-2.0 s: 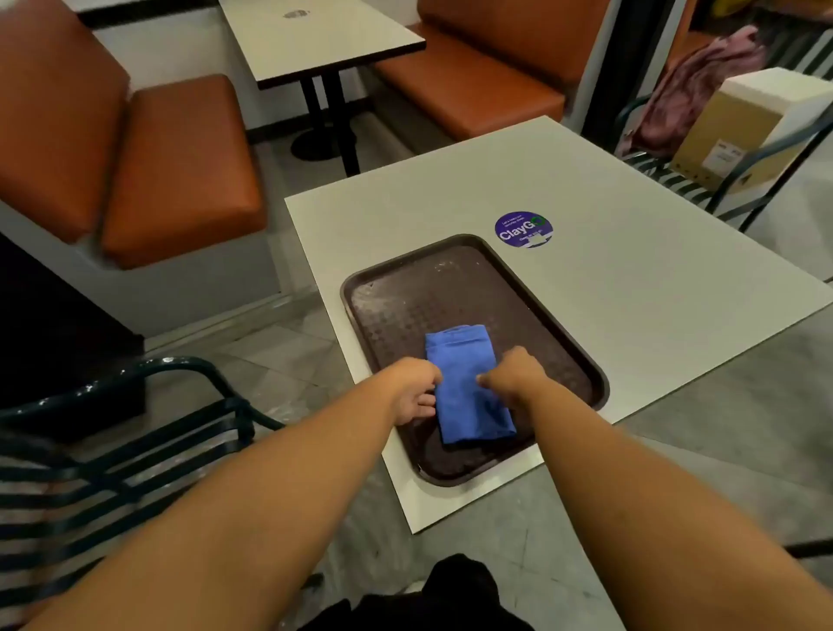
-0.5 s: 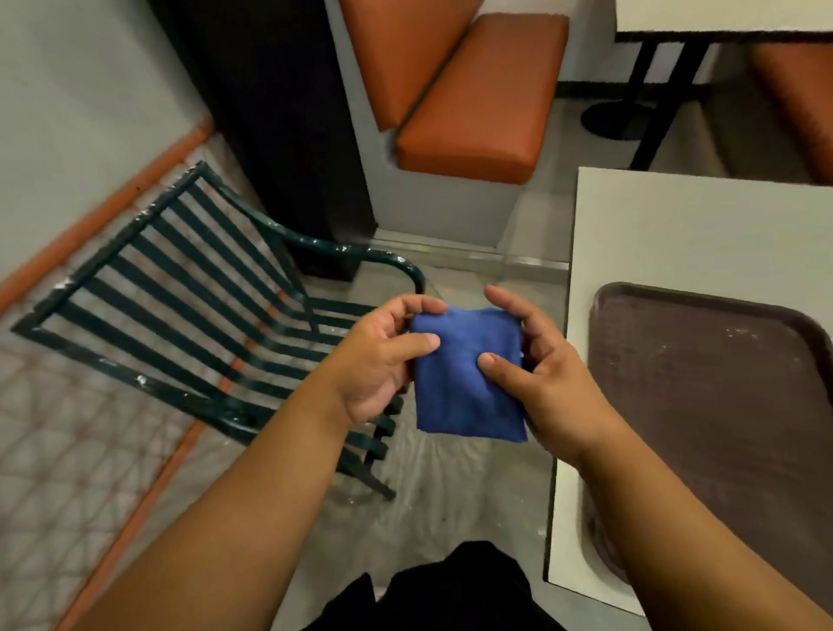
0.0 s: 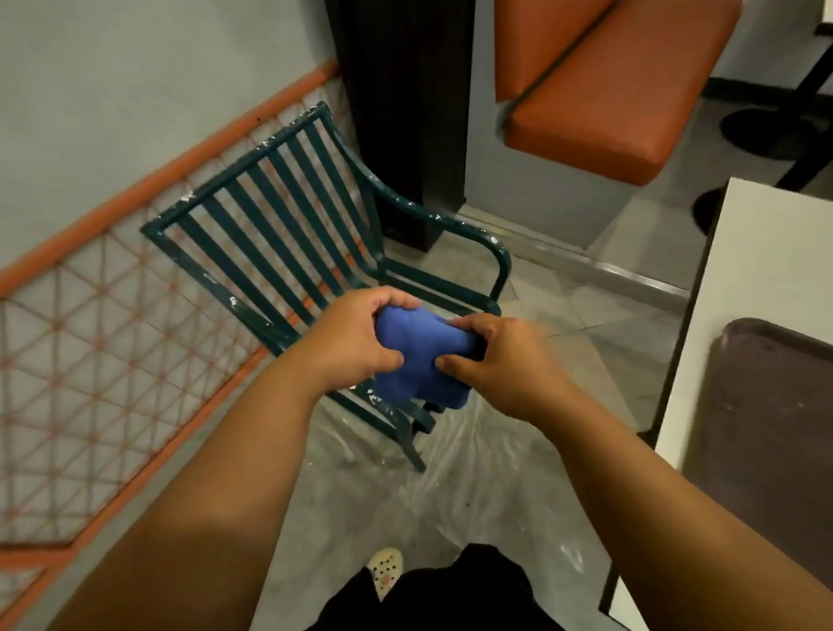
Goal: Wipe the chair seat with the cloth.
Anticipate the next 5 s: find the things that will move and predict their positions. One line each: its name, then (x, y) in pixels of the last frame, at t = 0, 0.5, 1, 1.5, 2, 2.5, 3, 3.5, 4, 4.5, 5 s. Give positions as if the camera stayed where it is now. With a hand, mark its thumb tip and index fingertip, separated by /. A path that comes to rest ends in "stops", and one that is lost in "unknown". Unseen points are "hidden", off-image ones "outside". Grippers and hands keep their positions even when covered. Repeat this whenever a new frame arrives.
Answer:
blue cloth: (424, 354) (394, 354) (405, 413) (379, 400) (384, 408) (403, 422) (392, 419) (385, 408) (388, 407) (401, 438) (408, 453)
left hand: (403, 359)/(423, 305) (377, 329)/(386, 313) (354, 375)/(356, 374) (367, 400)/(377, 369) (369, 394)/(366, 385) (369, 395)/(366, 386) (369, 396)/(368, 384) (366, 396)/(367, 382) (367, 398)/(372, 380) (371, 446)/(389, 417) (360, 437)/(388, 415)
right hand: (439, 355)/(441, 322) (399, 320)/(353, 322) (404, 400)/(397, 402) (359, 407)/(384, 381) (384, 412)/(393, 394) (394, 394)/(387, 408) (401, 399)/(388, 401) (388, 402)/(398, 390) (383, 413)/(391, 394) (414, 418)/(407, 409) (416, 426)/(404, 425)

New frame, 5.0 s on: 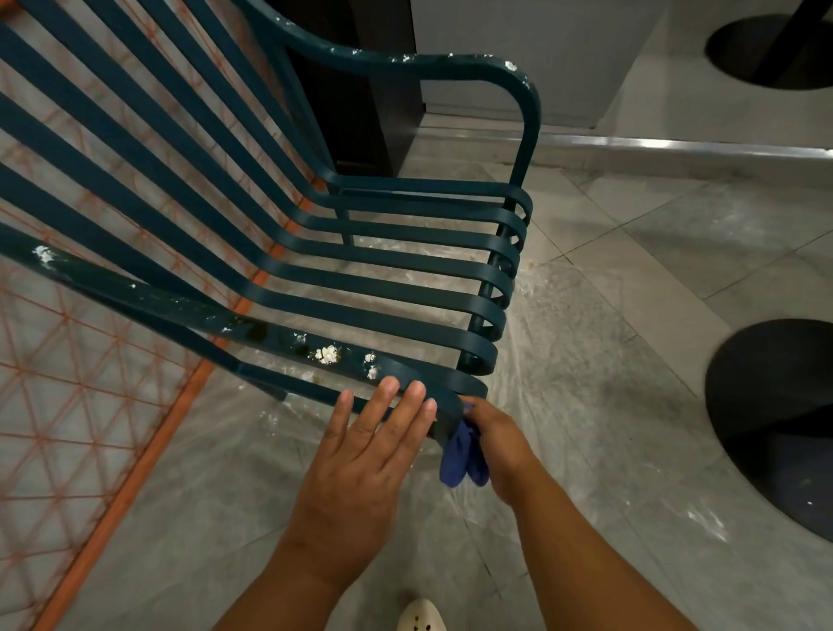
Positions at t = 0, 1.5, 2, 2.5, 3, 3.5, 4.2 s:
blue cloth: (463, 453) (416, 378) (349, 343) (350, 344) (293, 324) (308, 324) (336, 344)
left hand: (373, 455)/(420, 395) (347, 467)/(356, 397) (314, 463)/(308, 395) (284, 477)/(269, 403) (267, 476)/(253, 403) (270, 478)/(250, 396) (274, 416)/(247, 327)
right hand: (464, 403)/(442, 408) (420, 400)/(429, 360) (344, 378)/(359, 330) (350, 368)/(369, 327) (296, 353)/(293, 308) (316, 377)/(292, 327) (339, 361)/(340, 312)

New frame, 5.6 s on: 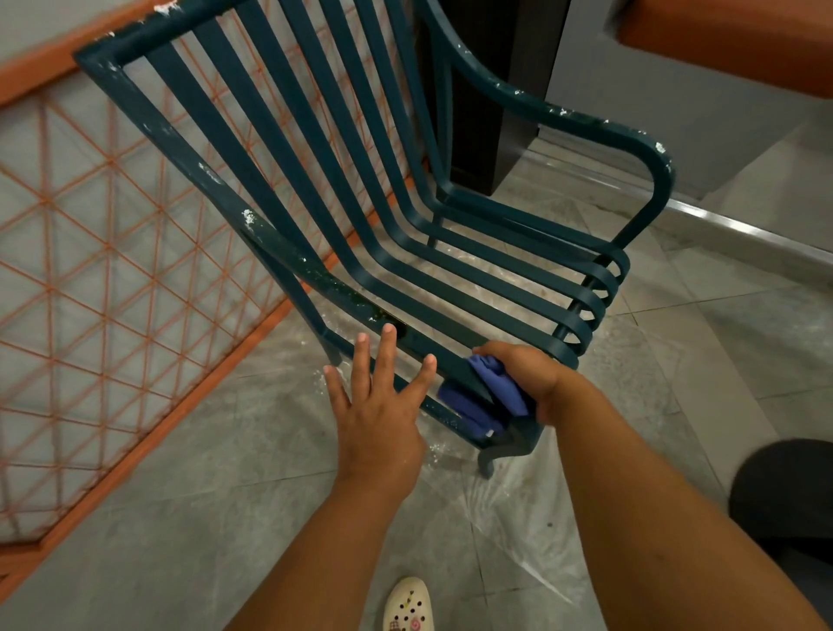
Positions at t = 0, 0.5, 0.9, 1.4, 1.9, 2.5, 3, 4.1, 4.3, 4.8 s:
blue cloth: (488, 390) (448, 345) (397, 300) (396, 315) (393, 319) (402, 331) (408, 336) (336, 280) (329, 277) (344, 286)
left hand: (391, 415)/(429, 343) (386, 415)/(403, 339) (351, 421)/(350, 351) (330, 412)/(325, 346) (333, 364)/(331, 294) (338, 345)/(339, 280) (345, 341)/(345, 277) (299, 337)/(283, 275) (296, 321)/(279, 267) (311, 304)/(293, 266)
right hand: (469, 355)/(474, 372) (437, 388)/(443, 342) (395, 308)/(410, 278) (395, 331)/(409, 282) (389, 354)/(397, 298) (390, 351)/(410, 308) (394, 297)/(393, 319) (343, 335)/(320, 281) (326, 309)/(328, 258) (340, 267)/(345, 272)

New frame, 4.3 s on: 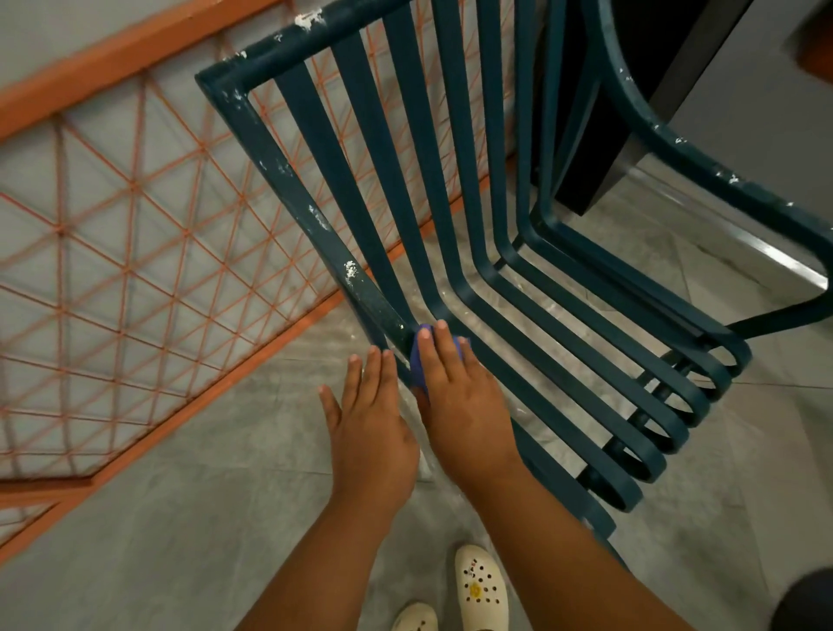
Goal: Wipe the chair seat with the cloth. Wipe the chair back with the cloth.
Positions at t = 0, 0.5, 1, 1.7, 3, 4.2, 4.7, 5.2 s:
blue cloth: (427, 354) (444, 372) (477, 412) (447, 375) (388, 300) (377, 282) (347, 252) (355, 259)
left hand: (385, 402)/(377, 339) (404, 387)/(391, 335) (403, 394)/(388, 336) (399, 385)/(396, 341) (404, 326)/(387, 296) (376, 325)/(371, 275) (346, 292)/(342, 243) (344, 309)/(353, 252)
right hand: (418, 391)/(429, 331) (440, 342)/(449, 361) (460, 378)/(459, 404) (425, 439)/(397, 391) (428, 382)/(438, 343) (401, 343)/(393, 320) (402, 355)/(392, 332) (399, 347)/(390, 319)

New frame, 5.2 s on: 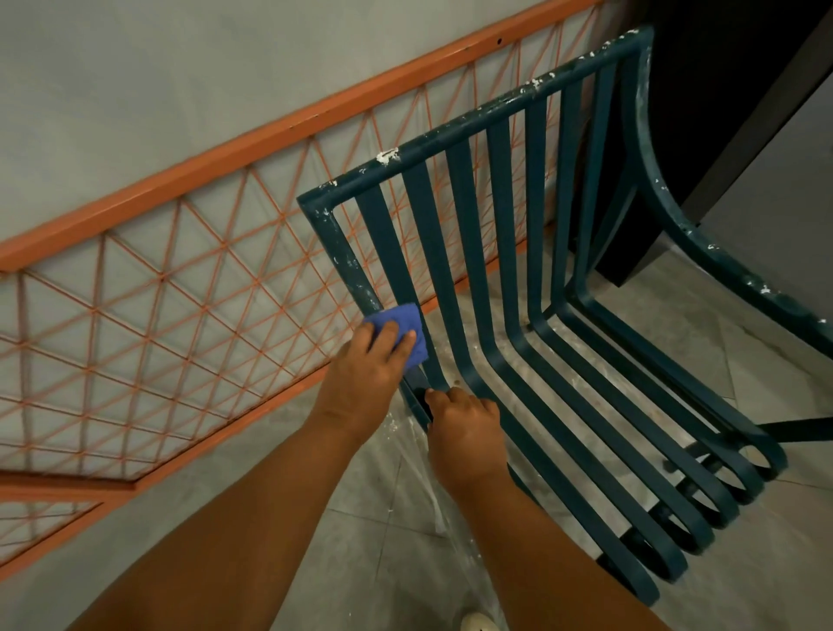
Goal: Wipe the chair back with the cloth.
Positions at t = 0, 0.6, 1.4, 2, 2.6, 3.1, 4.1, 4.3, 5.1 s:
blue cloth: (400, 333) (370, 278) (376, 327) (369, 320) (355, 298) (374, 327) (393, 278) (381, 282) (326, 230)
left hand: (385, 375)/(399, 329) (368, 312)/(362, 271) (399, 333)/(362, 318) (385, 314)/(362, 318) (369, 292)/(341, 293) (391, 322)/(364, 319) (410, 317)/(390, 278) (351, 297)/(347, 263) (275, 194)/(301, 187)
right hand: (430, 417)/(424, 390) (427, 414)/(424, 383) (436, 427)/(427, 405) (427, 418)/(424, 389) (426, 415)/(423, 384) (436, 418)/(423, 387) (416, 275)/(386, 289) (372, 296)/(388, 295) (320, 263)/(323, 215)

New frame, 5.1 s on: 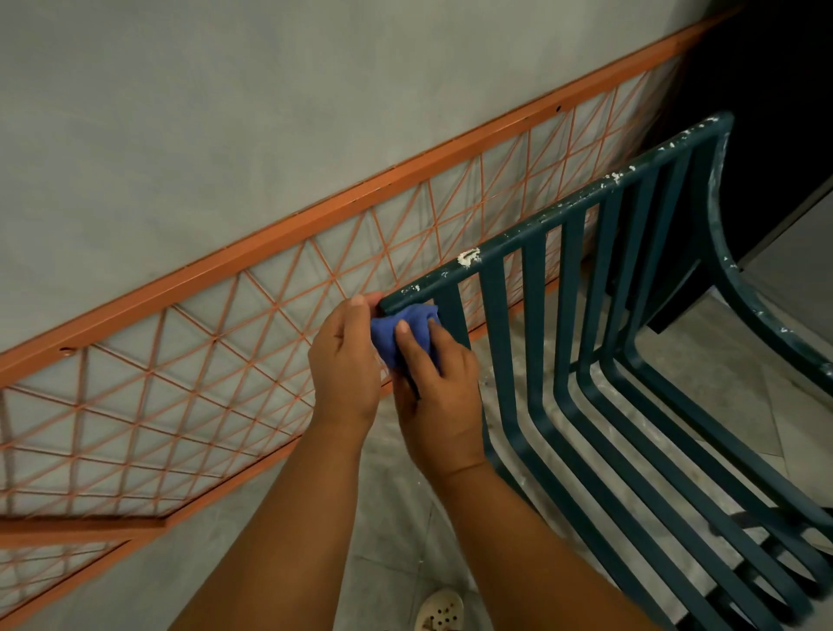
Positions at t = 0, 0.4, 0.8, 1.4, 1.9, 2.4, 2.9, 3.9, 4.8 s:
blue cloth: (405, 333) (413, 353) (426, 354) (428, 375) (398, 302) (384, 305) (370, 299) (412, 277) (445, 254)
left hand: (359, 304)/(385, 295) (355, 297)/(386, 297) (358, 292)/(391, 297) (344, 288)/(384, 294) (302, 295)/(340, 287) (313, 298)/(341, 287) (278, 289)/(306, 277) (352, 283)/(369, 269) (419, 272)/(415, 281)
right hand: (397, 365)/(403, 321) (404, 394)/(413, 345) (421, 356)/(429, 322) (422, 397)/(427, 361) (382, 367)/(367, 344) (388, 344)/(364, 305) (376, 336)/(371, 316) (386, 312)/(383, 274) (444, 276)/(437, 247)

